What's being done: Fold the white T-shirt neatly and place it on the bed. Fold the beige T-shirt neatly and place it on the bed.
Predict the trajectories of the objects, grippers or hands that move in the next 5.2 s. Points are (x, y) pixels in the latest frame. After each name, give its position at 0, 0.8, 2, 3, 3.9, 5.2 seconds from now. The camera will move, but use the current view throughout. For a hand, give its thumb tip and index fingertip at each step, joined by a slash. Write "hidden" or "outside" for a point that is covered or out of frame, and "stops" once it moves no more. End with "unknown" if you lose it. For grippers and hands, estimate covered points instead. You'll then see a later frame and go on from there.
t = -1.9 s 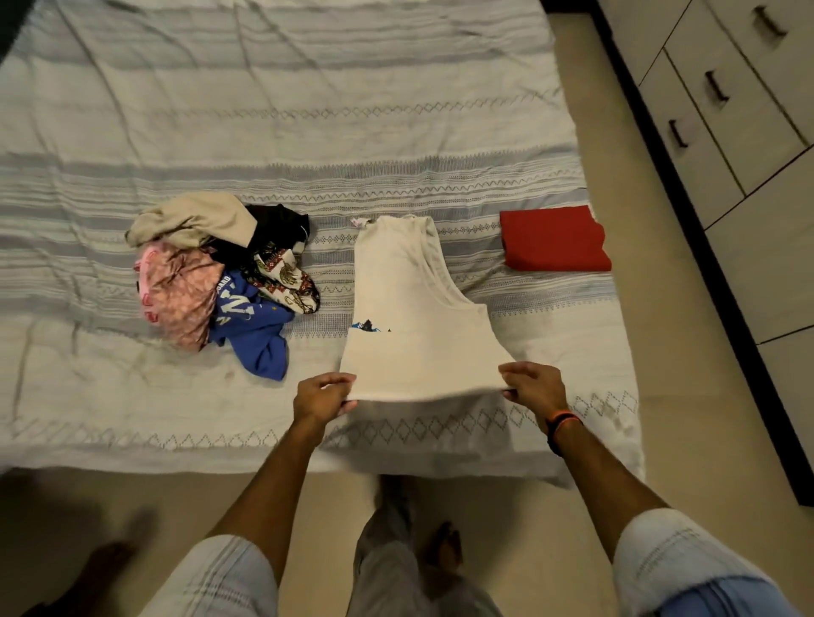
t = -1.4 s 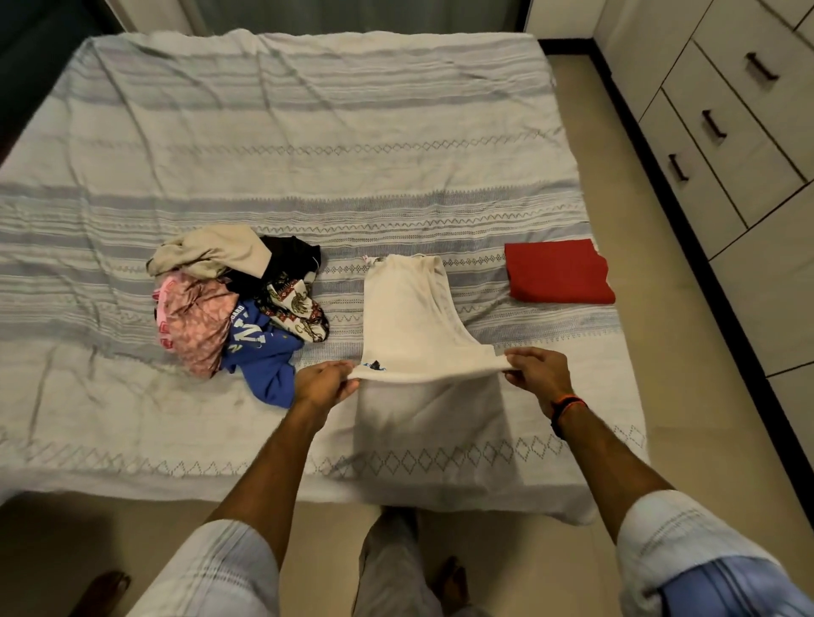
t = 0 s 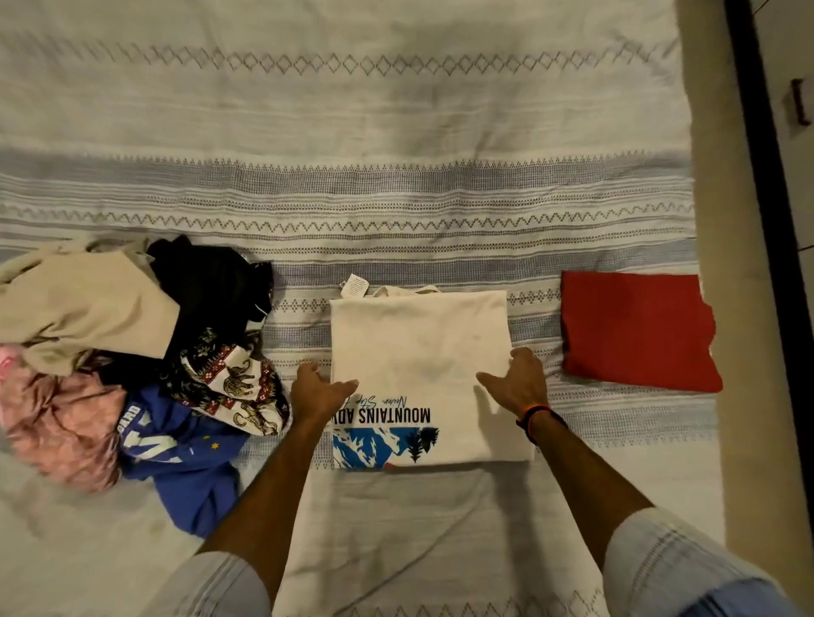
white T-shirt with mountain print: (426, 379) (420, 377) (624, 333) (599, 344) (585, 317) (585, 317)
left hand: (356, 381)/(319, 368) (369, 378)/(359, 361) (624, 323)/(585, 301) (590, 368)/(543, 345) (459, 491)/(403, 440) outside
right hand: (477, 375)/(512, 360) (459, 369)/(476, 352) (759, 324)/(766, 299) (703, 363)/(730, 333) (580, 473)/(592, 428) (57, 381)/(75, 349)

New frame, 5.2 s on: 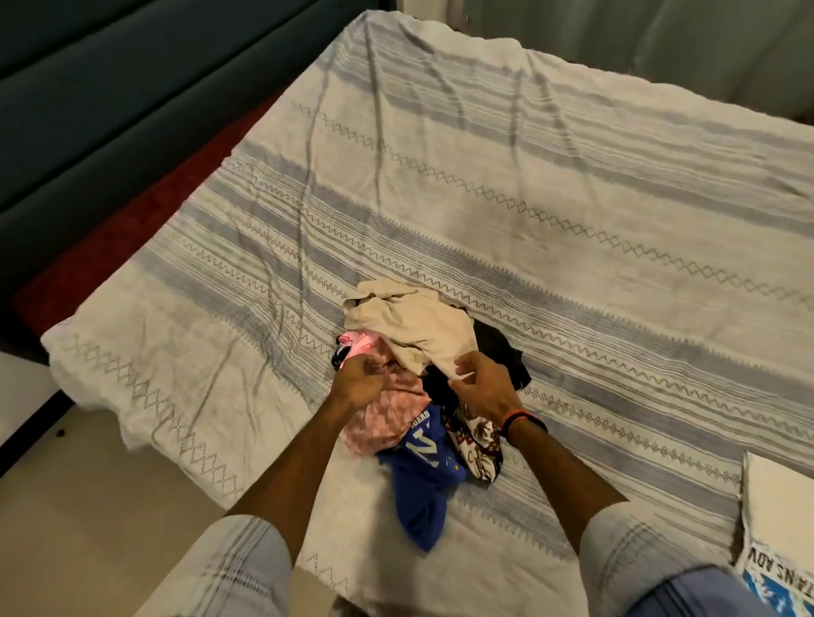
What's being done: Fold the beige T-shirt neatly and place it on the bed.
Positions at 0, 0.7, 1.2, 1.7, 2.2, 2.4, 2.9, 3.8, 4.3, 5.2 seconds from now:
beige T-shirt: (413, 323) (404, 316) (410, 324) (426, 364) (369, 343) (376, 340) (459, 353) (555, 407) outside outside
left hand: (394, 382)/(384, 369) (379, 339)/(375, 326) (389, 305)/(385, 290) (411, 294)/(403, 306) (379, 232)/(380, 237) (406, 227)/(396, 211) (467, 74)/(471, 107) unknown
right hand: (451, 382)/(458, 366) (384, 324)/(402, 325) (397, 286)/(396, 291) (385, 338)/(384, 329) (389, 329)/(425, 277) (407, 267)/(409, 254) (501, 130)/(495, 139) outside unknown

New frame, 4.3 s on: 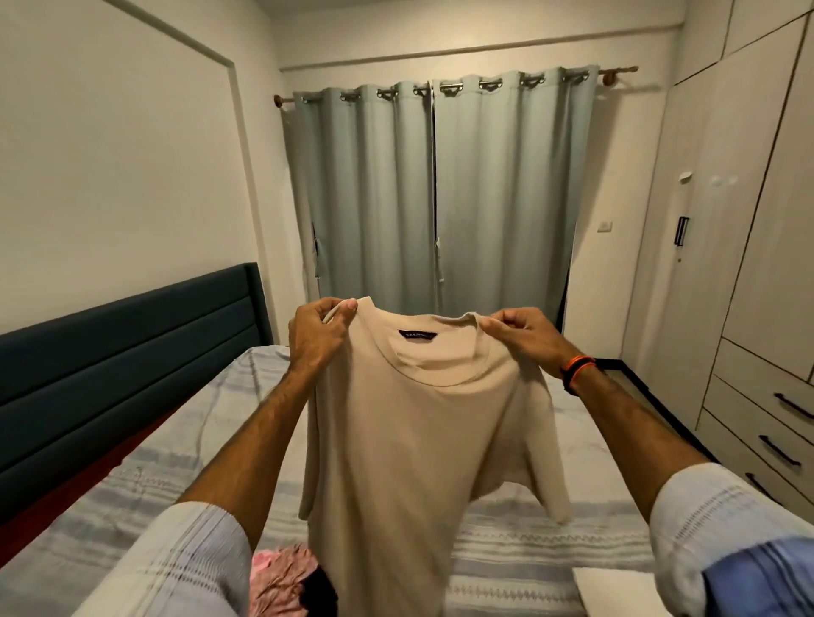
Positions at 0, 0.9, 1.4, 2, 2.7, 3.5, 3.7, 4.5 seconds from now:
beige T-shirt: (413, 452) (484, 465) (464, 481) (473, 494) (472, 507) (481, 535) stops
left hand: (351, 297)/(350, 303) (395, 323)/(403, 329) (400, 343)/(394, 354) (401, 349)/(405, 357) (424, 369)/(422, 391) (454, 380)/(456, 385) (452, 394)/(458, 388) (460, 388)/(449, 394)
right hand: (480, 317)/(484, 336) (538, 361)/(541, 366) (522, 351)/(548, 373) (533, 367)/(530, 371) (483, 371)/(507, 389) (461, 378)/(460, 381) (458, 386)/(454, 386) (463, 391)/(463, 385)

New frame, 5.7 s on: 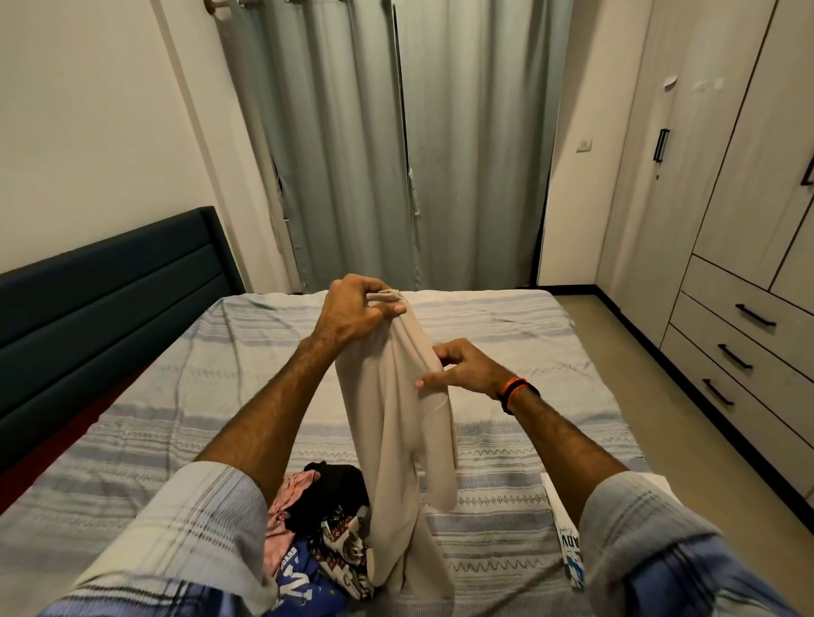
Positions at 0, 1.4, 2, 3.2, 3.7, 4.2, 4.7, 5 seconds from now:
beige T-shirt: (401, 445) (394, 435) (404, 411) (426, 411) (432, 415) (435, 414) (438, 407) (438, 376)
left hand: (403, 305)/(396, 296) (379, 302)/(368, 294) (358, 293)/(347, 285) (343, 278)/(334, 284) (359, 279)/(360, 284) (366, 260)/(366, 267) (372, 262)/(370, 274) (381, 244)/(379, 252)
right hand: (416, 382)/(415, 373) (455, 385)/(460, 388) (466, 354)/(474, 344) (503, 318)/(495, 322) (516, 331)/(509, 331) (529, 319)/(525, 328) (511, 317)/(508, 323) (501, 283)/(500, 287)

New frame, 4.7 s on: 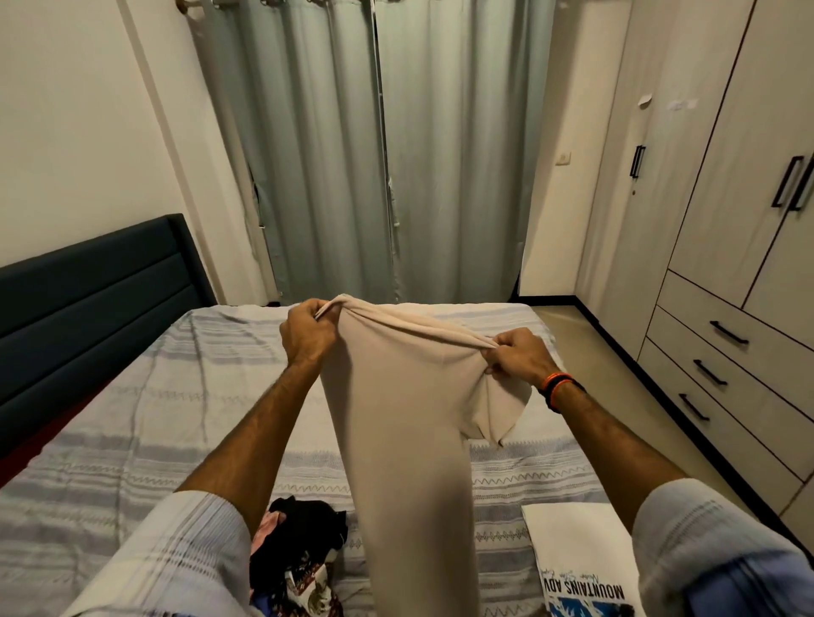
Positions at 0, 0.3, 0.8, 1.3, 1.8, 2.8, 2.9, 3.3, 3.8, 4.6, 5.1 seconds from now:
beige T-shirt: (411, 452) (412, 413) (414, 361) (446, 568) outside outside outside outside outside outside outside
left hand: (337, 297)/(335, 309) (348, 273)/(347, 281) (347, 319)/(349, 316) outside outside outside outside outside outside outside outside
right hand: (489, 357)/(486, 363) (479, 315)/(477, 319) (497, 329)/(491, 333) (537, 597)/(530, 596) outside outside outside outside outside outside outside

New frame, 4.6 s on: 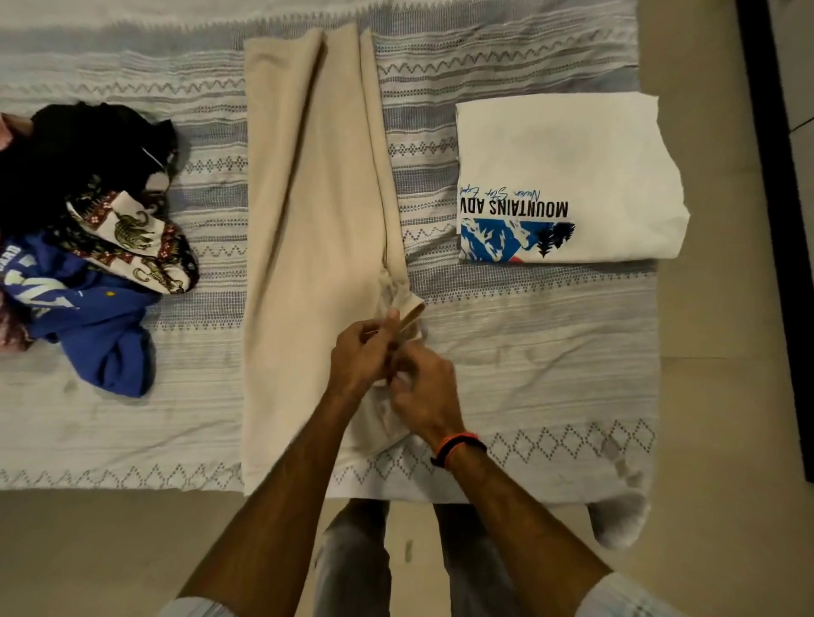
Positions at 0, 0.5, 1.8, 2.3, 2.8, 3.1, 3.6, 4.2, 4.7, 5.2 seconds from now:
beige T-shirt: (324, 254) (322, 256) (325, 260) (328, 263) (325, 261) (310, 264) (310, 269) (311, 271) (311, 271) (305, 266)
left hand: (403, 306)/(395, 328) (360, 339)/(375, 345) (385, 323)/(394, 328) (475, 381)/(454, 326) (341, 317)/(377, 333) (324, 350)/(320, 360) (349, 332)/(338, 335) (346, 388)/(301, 350) (333, 405)/(305, 381) (334, 397)/(308, 367)
right hand: (393, 374)/(385, 367) (398, 335)/(441, 334) (448, 345)/(453, 326) (444, 321)/(442, 331) (400, 339)/(393, 317) (328, 378)/(331, 355) (364, 399)/(394, 367) (370, 384)/(394, 372) (383, 394)/(410, 379) (368, 389)/(375, 350)

